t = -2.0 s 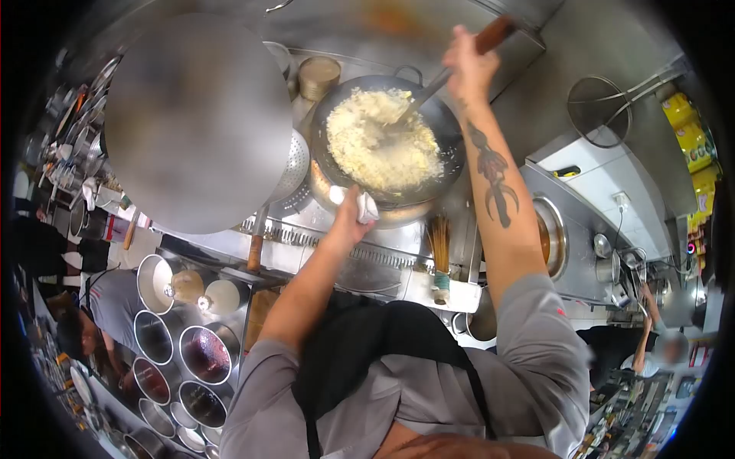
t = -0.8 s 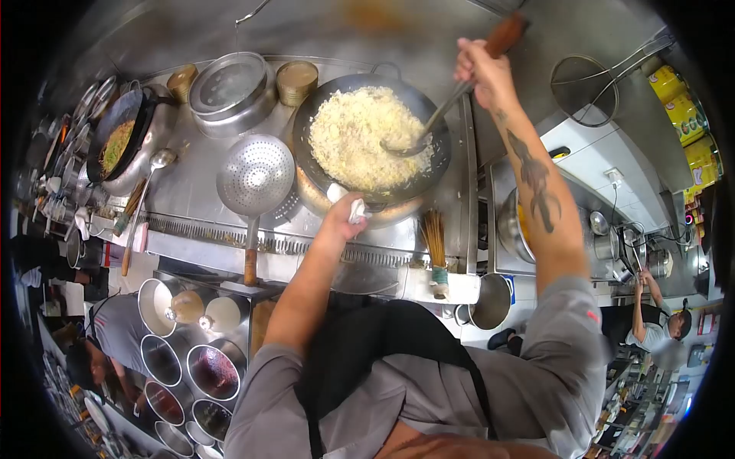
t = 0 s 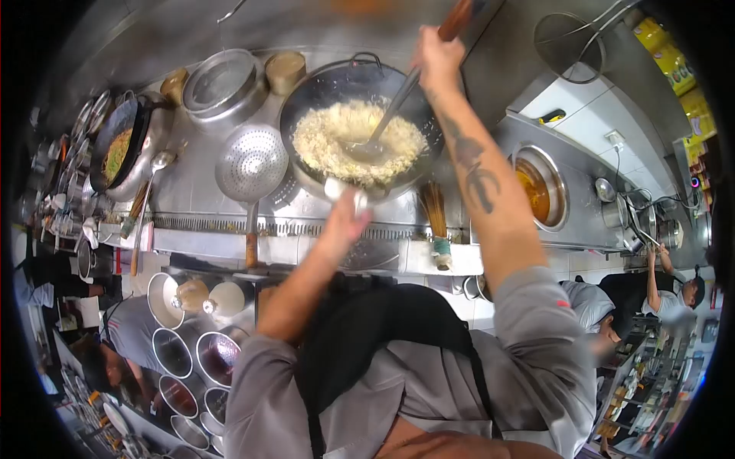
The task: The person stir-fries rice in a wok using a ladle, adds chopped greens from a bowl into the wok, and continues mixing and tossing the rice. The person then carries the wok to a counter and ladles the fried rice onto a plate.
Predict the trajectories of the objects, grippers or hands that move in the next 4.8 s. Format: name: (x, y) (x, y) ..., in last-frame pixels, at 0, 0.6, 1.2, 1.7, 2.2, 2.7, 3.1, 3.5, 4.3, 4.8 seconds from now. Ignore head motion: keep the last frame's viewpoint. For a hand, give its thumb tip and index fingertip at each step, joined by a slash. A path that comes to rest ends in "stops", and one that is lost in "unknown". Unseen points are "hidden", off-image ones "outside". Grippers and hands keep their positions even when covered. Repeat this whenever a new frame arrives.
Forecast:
black wok: (362, 130) (356, 116) (342, 114) (346, 111) (355, 116) (354, 132) (355, 140) (356, 135) (345, 113) (345, 113)
metal ladle with wooden handle: (407, 87) (390, 86) (328, 59) (369, 71) (393, 59) (392, 86) (411, 72) (436, 61) (355, 53) (369, 71)
white folded cloth: (348, 195) (343, 176) (340, 175) (341, 175) (342, 177) (345, 191) (346, 212) (342, 215) (281, 324) (294, 282)
egg fried rice: (358, 142) (355, 120) (340, 112) (342, 109) (352, 113) (351, 147) (355, 146) (353, 108) (336, 114) (346, 115)
left hand: (356, 200)/(359, 197) (351, 169)/(354, 170) (348, 169)/(349, 170) (351, 170)/(351, 172) (350, 168)/(351, 170) (355, 196)/(358, 193) (353, 196)/(360, 195) (350, 208)/(353, 209) (281, 313)/(288, 314) (276, 261)/(305, 264)
right hand: (424, 21)/(428, 30) (395, 38)/(401, 47) (314, 8)/(328, 13) (349, 20)/(352, 28) (389, 20)/(393, 29) (418, 7)/(421, 21) outside outside (321, 9)/(332, 16) (363, 27)/(371, 35)

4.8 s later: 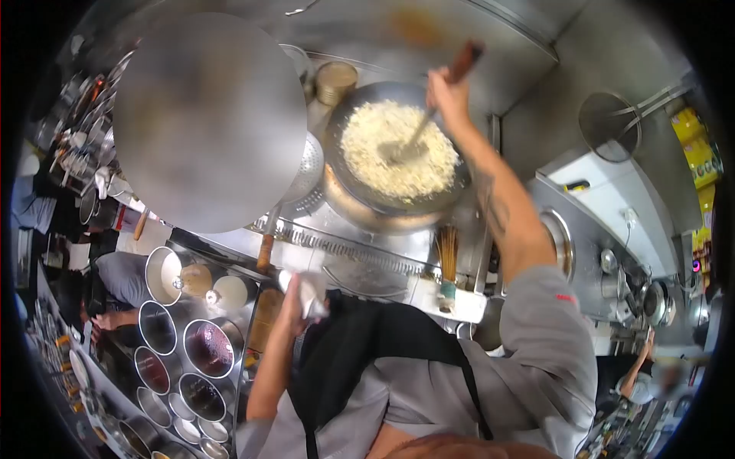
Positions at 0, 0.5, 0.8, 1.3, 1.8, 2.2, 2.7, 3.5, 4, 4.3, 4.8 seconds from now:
black wok: (399, 147) (405, 145) (404, 143) (400, 141) (400, 142) (399, 161) (407, 175) (392, 142) (386, 135) (388, 135) (396, 136)
metal ladle with wooden handle: (430, 112) (475, 141) (473, 156) (433, 89) (412, 110) (466, 120) (472, 115) (467, 103) (401, 95) (408, 104) (464, 135)
white folded cloth: (305, 295) (372, 205) (371, 203) (372, 202) (370, 202) (372, 238) (370, 224) (371, 203) stops
egg fried rice: (397, 149) (403, 148) (402, 146) (401, 144) (394, 146) (396, 173) (406, 179) (382, 144) (381, 135) (385, 135) (395, 137)
left hand: (294, 271)/(320, 280) (377, 187)/(383, 195) (383, 195)/(382, 197) (382, 199)/(382, 201) (383, 198)/(382, 201) (383, 225)/(390, 225) (388, 253)/(384, 232) (380, 198)/(382, 200) stops
right hand: (435, 68)/(440, 77) (491, 96)/(495, 106) (499, 114)/(502, 123) (417, 38)/(419, 47) (396, 81)/(400, 93) (499, 62)/(494, 69) (515, 31)/(517, 49) (509, 44)/(508, 55) (395, 52)/(402, 63) (410, 66)/(413, 76) (484, 98)/(486, 106)

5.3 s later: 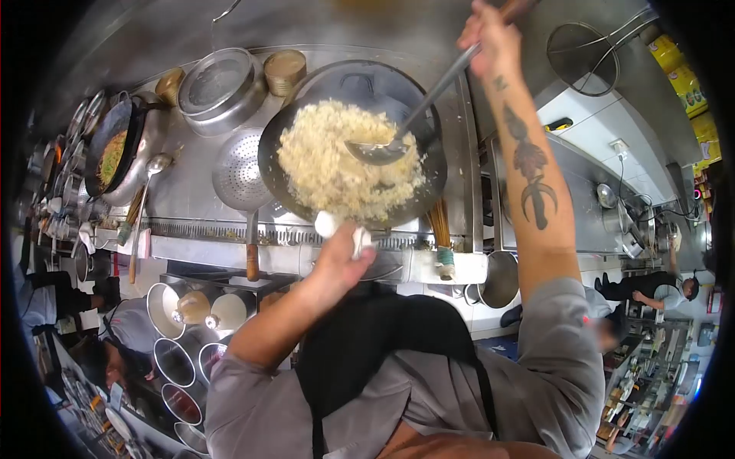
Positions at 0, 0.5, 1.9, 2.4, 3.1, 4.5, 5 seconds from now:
black wok: (351, 146) (363, 131) (363, 121) stops
metal ladle with wooden handle: (442, 85) (457, 85) (406, 77) (439, 83) (425, 112) (407, 94) (427, 114)
white folded cloth: (345, 232) (339, 199) (292, 358) (281, 260) (294, 250) (284, 252) (286, 258)
egg fried rice: (349, 160) (360, 142) (357, 123) (360, 122) stops
left hand: (356, 212)/(361, 210) (351, 201)/(355, 202) (302, 354)/(296, 353) (295, 271)/(282, 262) (298, 262)/(279, 250) (306, 274)/(272, 248) (356, 395)/(352, 393)
right hand: (470, 11)/(470, 24) outside/(498, 21) (386, 35)/(389, 41) (438, 42)/(441, 51) (418, 67)/(424, 79) (406, 60)/(410, 69) (432, 83)/(428, 86)

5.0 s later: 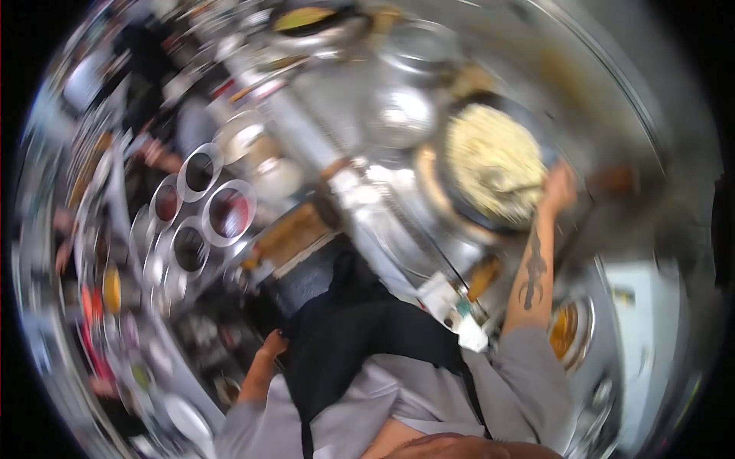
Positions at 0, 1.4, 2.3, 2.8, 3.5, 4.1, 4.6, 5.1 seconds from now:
metal ladle with wooden handle: (547, 184) hidden (482, 224) (517, 222) (537, 247) (526, 225) (504, 228) hidden
small steel bowl: hidden (147, 372) (132, 368) (180, 208) (493, 100) (455, 113) (162, 299) (163, 402)
chopped greens: (142, 378) (139, 384) (127, 374) (179, 215) (490, 108) (485, 172) stops
left hand: (287, 342)/(286, 338) (148, 389)/(153, 391) (137, 390)/(137, 387) (165, 257)/(165, 246) (473, 117)/(473, 113) (440, 135)/(433, 138) (169, 324)/(168, 322) (167, 408)/(168, 406)
right hand: (567, 164)/(563, 165) (328, 286)/(327, 280) (491, 241)/(478, 239) (521, 272)/(529, 253) (516, 280)/(518, 270) (511, 283)/(523, 266) (494, 263)/(506, 243) (428, 245)/(437, 227)

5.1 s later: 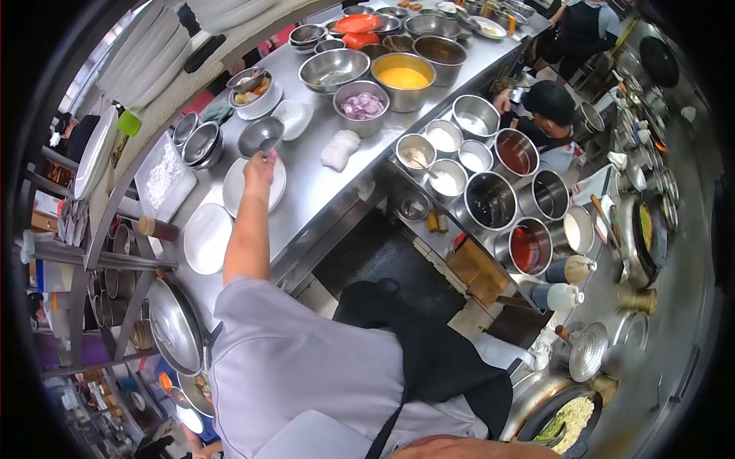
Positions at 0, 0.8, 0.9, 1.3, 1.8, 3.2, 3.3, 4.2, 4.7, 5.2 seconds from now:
black wok: (563, 421) (563, 421) (563, 421) (563, 421) (563, 421) (563, 421) (563, 421) (556, 432) stops
metal ladle with wooden handle: hidden hidden hidden hidden outside outside (544, 454) (560, 440) outside outside
white folded cloth: (542, 348) (542, 348) (542, 348) (542, 348) (542, 348) (569, 381) (554, 410) (552, 415) (553, 416) (560, 430)
small steel bowl: (261, 137) (246, 132) (246, 132) (246, 132) hidden hidden hidden hidden hidden hidden
chopped greens: (551, 429) (551, 429) (551, 429) (551, 429) (551, 429) (567, 433) (559, 435) (547, 433) (551, 436) (533, 447)
white square plate: (292, 118) (294, 133) (296, 137) (312, 142) (426, 231) hidden hidden hidden hidden hidden
egg fried rice: (570, 421) (570, 421) (570, 421) (570, 421) (570, 421) (567, 436) (561, 434) (552, 429) stops
left hand: (263, 152)/(264, 151) (305, 158)/(304, 157) (307, 163)/(307, 161) (314, 172)/(313, 158) (502, 323)/(524, 309) (581, 387)/(572, 390) (572, 409)/(559, 414) (553, 424)/(552, 423) (551, 424)/(551, 423) (552, 442)/(550, 441)
right hand: (511, 415)/(521, 415) (512, 383)/(522, 381) (512, 384)/(522, 382) (508, 426)/(514, 428) outside outside outside (530, 454)/(535, 455) outside outside

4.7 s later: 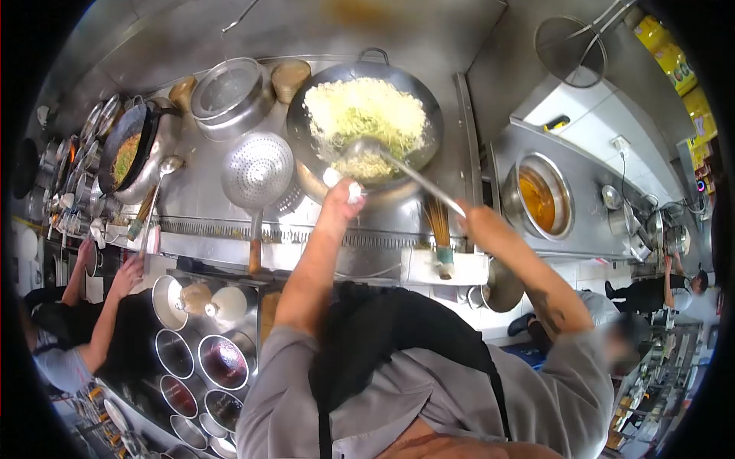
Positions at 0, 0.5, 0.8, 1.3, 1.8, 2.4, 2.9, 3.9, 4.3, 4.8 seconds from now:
black wok: (364, 127) (365, 141) (363, 141) (361, 125) (362, 127) (364, 141) (364, 142) (361, 140) (369, 161) (365, 149)
metal ladle with wooden handle: (418, 177) (432, 192) (435, 175) (403, 148) (406, 120) (428, 169) (433, 191) (421, 164) (427, 172) (424, 159)
white folded cloth: (343, 185) (352, 195) (348, 211) (350, 185) (350, 186) (355, 201) (352, 210) (353, 201) (360, 262) (353, 233)
chopped greens: (372, 130) (398, 160) (378, 123) hidden hidden hidden hidden hidden hidden hidden
egg fried rice: (364, 124) (363, 146) (363, 122) (352, 124) (356, 130) (359, 157) (365, 161) (363, 144) (370, 141) (364, 136)
left hand: (354, 181)/(354, 181) (373, 204)/(374, 200) (356, 207)/(361, 209) (359, 176)/(359, 177) (357, 177)/(358, 177) (374, 213)/(375, 205) (374, 213)/(371, 204) (359, 187)/(363, 187) (380, 242)/(382, 235) (358, 220)/(363, 221)
right hand: (458, 220)/(457, 202) (486, 231)/(480, 217) (485, 220)/(483, 198) (429, 189)/(433, 180) (425, 167)/(425, 162) (479, 198)/(470, 180) (481, 222)/(473, 203) (465, 202)/(463, 185) (470, 207)/(466, 190) (467, 198)/(466, 177)

